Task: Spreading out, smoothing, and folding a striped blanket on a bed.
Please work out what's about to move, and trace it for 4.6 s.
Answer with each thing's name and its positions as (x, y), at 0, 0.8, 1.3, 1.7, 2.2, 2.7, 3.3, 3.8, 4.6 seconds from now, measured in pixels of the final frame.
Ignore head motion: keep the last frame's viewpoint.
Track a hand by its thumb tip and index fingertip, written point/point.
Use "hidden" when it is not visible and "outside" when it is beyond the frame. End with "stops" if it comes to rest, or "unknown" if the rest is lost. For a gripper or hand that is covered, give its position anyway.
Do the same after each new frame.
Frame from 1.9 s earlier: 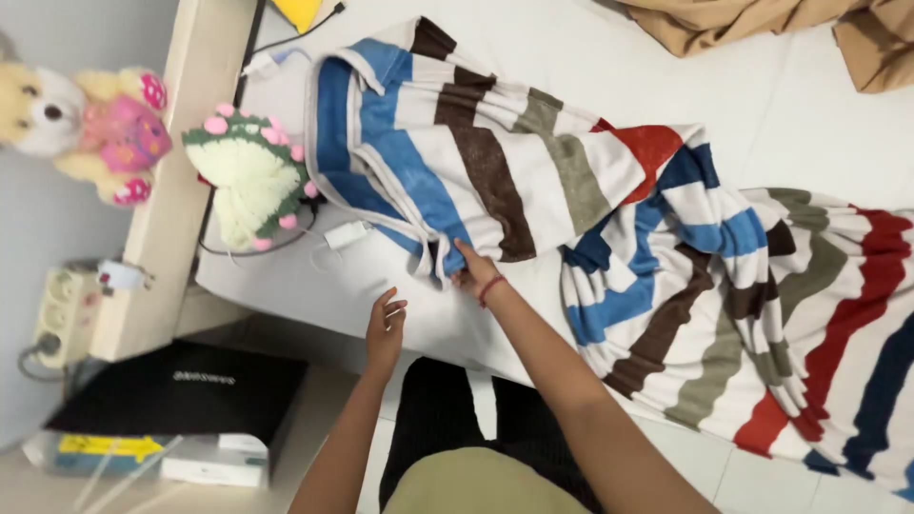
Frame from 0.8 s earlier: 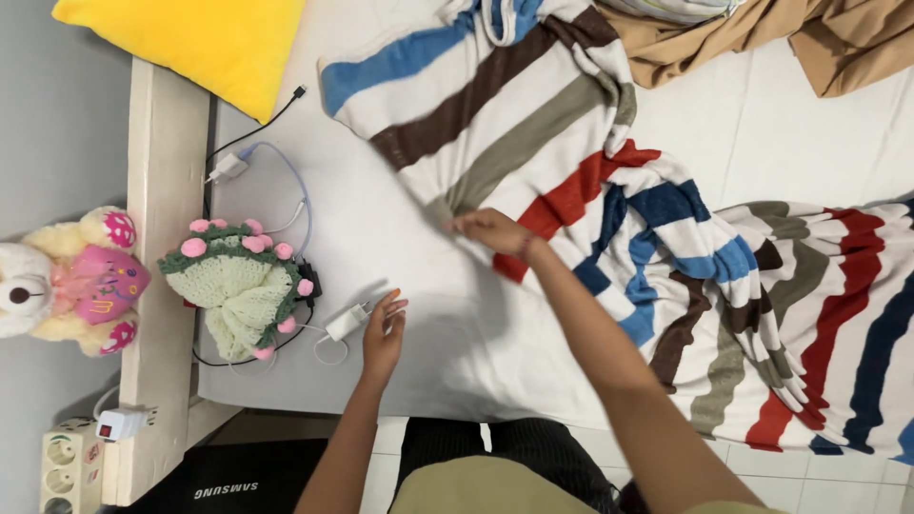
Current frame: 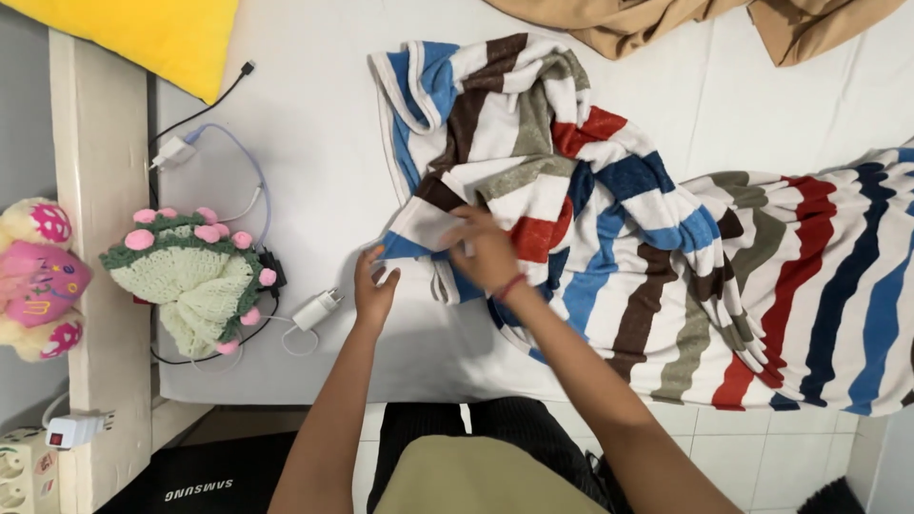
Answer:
striped blanket: (614, 250) (597, 264) (577, 267) (566, 276) (592, 263) (598, 275) (578, 313) (546, 284) (480, 319)
left hand: (395, 264)/(379, 242) (390, 328)/(372, 297) (340, 366)/(323, 339) (291, 403)/(276, 378) (360, 369)/(334, 348) (429, 402)/(419, 378) (359, 425)/(329, 409) (310, 398)/(284, 372) (241, 414)/(219, 391)
right hand: (454, 244)/(444, 239) (370, 285)/(365, 280) (369, 206)/(358, 198) (352, 297)/(354, 267) (475, 320)/(482, 289) (471, 390)/(462, 388) (364, 357)/(358, 351) (333, 312)/(327, 307) (247, 350)/(238, 343)

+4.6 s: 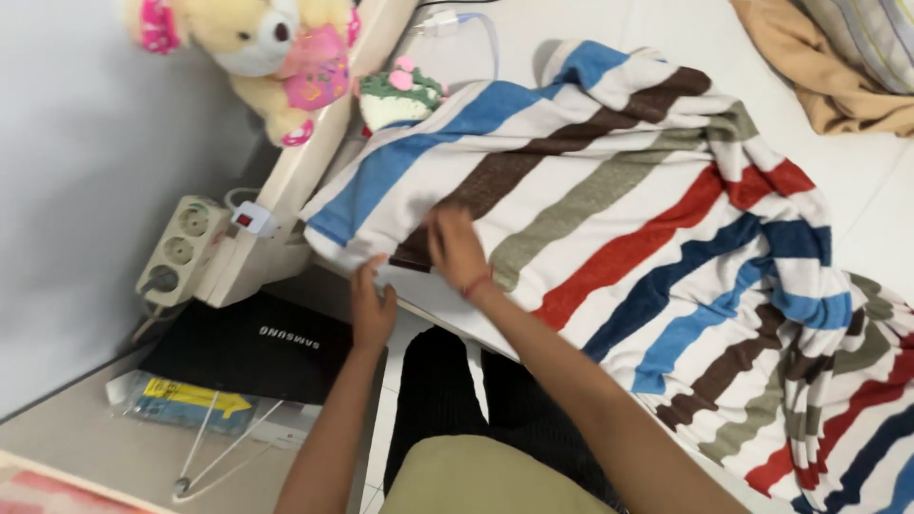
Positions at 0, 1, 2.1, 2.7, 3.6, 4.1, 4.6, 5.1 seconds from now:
striped blanket: (685, 293) (707, 332) (687, 315) (707, 335) (744, 346) (789, 383) (818, 414) (794, 403)
left hand: (388, 288)/(382, 256) (438, 337)/(443, 328) (620, 421)/(627, 404) (638, 443)/(639, 428) (765, 488)/(776, 463) (753, 479)/(755, 467) (749, 492)/(746, 478) (773, 491)/(770, 472)
right hand: (430, 230)/(426, 221) (458, 317)/(446, 301) (650, 432)/(655, 414) (689, 458)/(680, 448) (759, 418)/(768, 396) (754, 492)/(757, 474) outside (788, 490)/(784, 472)

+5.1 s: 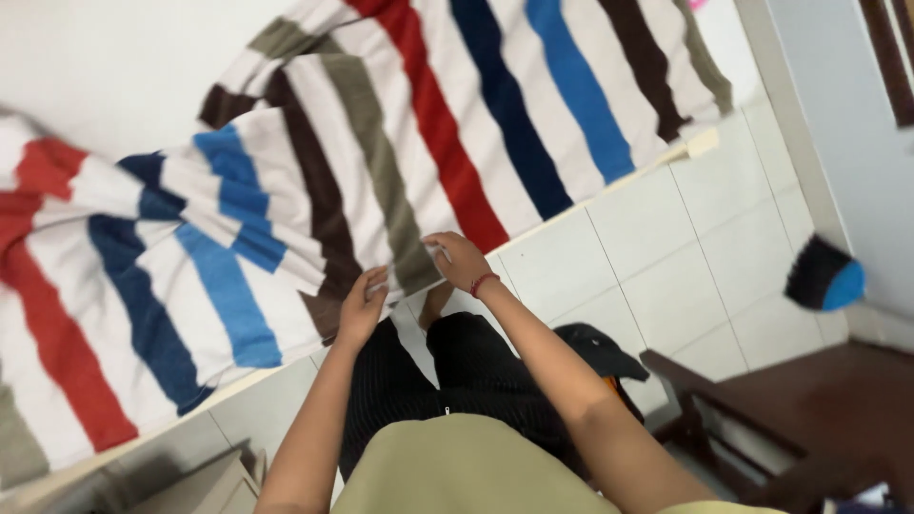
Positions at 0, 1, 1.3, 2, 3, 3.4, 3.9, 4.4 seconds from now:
striped blanket: (286, 214) (193, 247) (180, 251) (196, 256) (62, 242) (125, 260) (37, 298) (29, 313)
left hand: (384, 286)/(384, 268) (59, 353)/(73, 332) (15, 353)/(44, 332) outside outside (21, 332)/(26, 328) (68, 367)/(76, 359) (10, 393)/outside
right hand: (438, 252)/(422, 241) (87, 172)/(86, 129) (145, 291)/(111, 287) (55, 208)/(68, 156) (4, 357)/(11, 351) outside outside outside

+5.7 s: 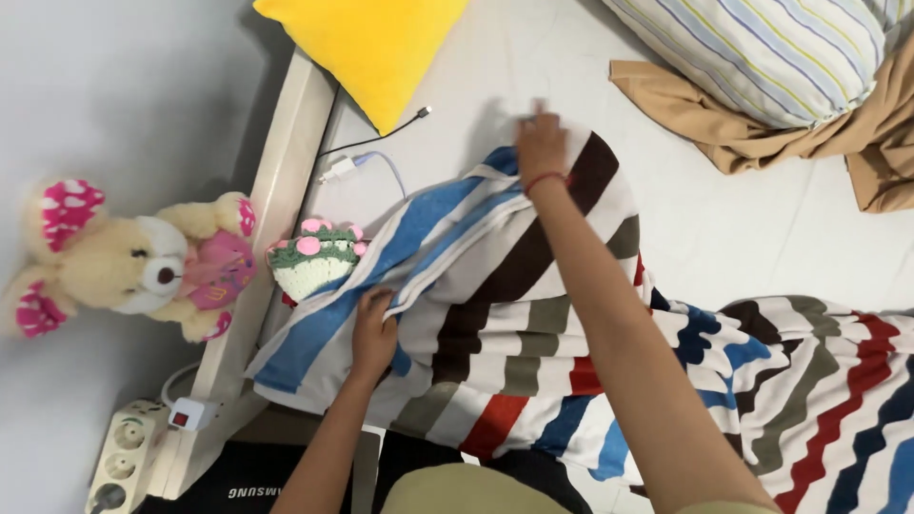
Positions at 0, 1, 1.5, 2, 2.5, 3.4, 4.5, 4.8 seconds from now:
striped blanket: (586, 364) (557, 348) (583, 378) (568, 390) (565, 373) (637, 352) (665, 393) (652, 390)
left hand: (390, 318)/(399, 296) (337, 308)/(354, 276) (356, 333)/(343, 299) (286, 397)/(286, 378) (287, 387)/(237, 373) (549, 443)/(559, 429) (527, 462)/(536, 454) (533, 489)/(539, 460)
right hand: (521, 129)/(523, 124) (436, 68)/(451, 18) (384, 284)/(369, 267) (337, 311)/(336, 296) (300, 336)/(287, 283) (616, 412)/(619, 397) (639, 466)/(644, 455) (622, 492)/(624, 472)

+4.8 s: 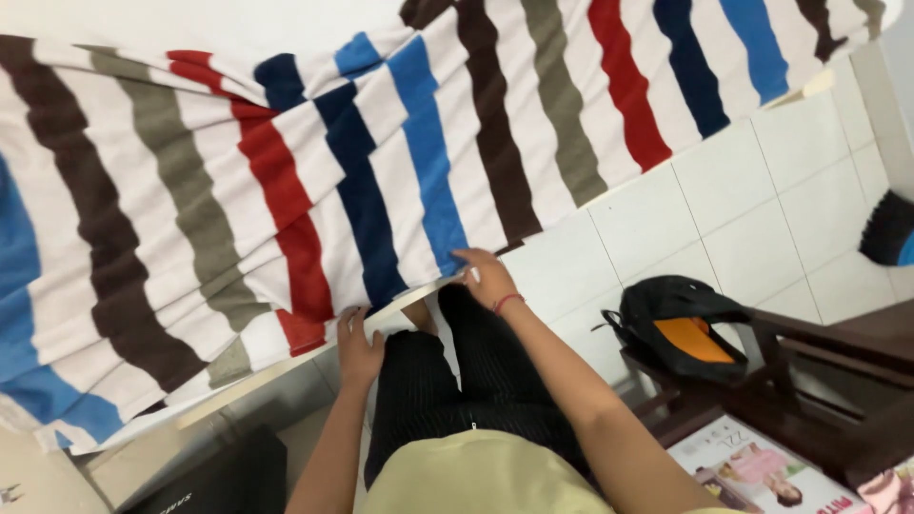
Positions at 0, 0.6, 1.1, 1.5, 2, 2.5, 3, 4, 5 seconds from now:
striped blanket: (407, 164) (424, 158) (467, 144) (465, 133) (450, 147) (430, 160) (388, 186) (357, 170) (165, 214)
left hand: (378, 334)/(367, 308) (513, 286)/(514, 269) (593, 234)/(570, 214) (567, 249)/(550, 228) (577, 267)/(559, 244) (527, 304)/(512, 290) (434, 370)/(422, 350) (323, 372)/(318, 362) (47, 395)/outside
right hand: (469, 269)/(455, 252) (586, 187)/(584, 200) (602, 166)/(603, 173) (616, 172)/(614, 184) (583, 216)/(583, 226) (474, 285)/(458, 280) (404, 302)/(390, 304) (261, 397)/(255, 392) outside

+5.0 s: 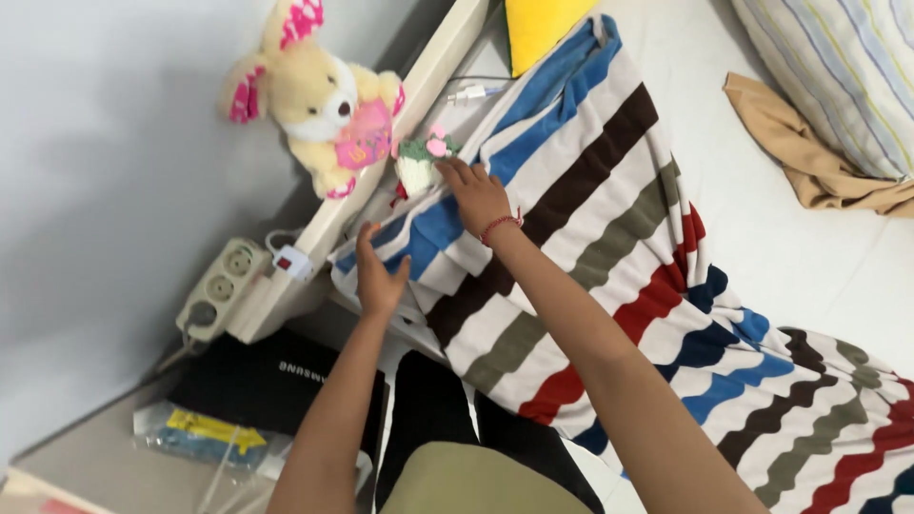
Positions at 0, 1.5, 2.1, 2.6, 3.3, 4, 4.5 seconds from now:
striped blanket: (678, 350) (702, 364) (725, 355) (711, 398) (694, 401) (706, 327) (731, 384)
left hand: (404, 257)/(376, 224) (468, 249)/(460, 257) (446, 232)/(443, 232) (403, 243)/(397, 237) (383, 272)/(380, 261) (328, 270)/(325, 263) (478, 322)/(464, 311)
right hand: (467, 196)/(440, 165) (555, 173)/(559, 155) (620, 122)/(643, 80) (777, 165)/(780, 142) (635, 83)/(620, 87) outside (720, 124)/(701, 131)

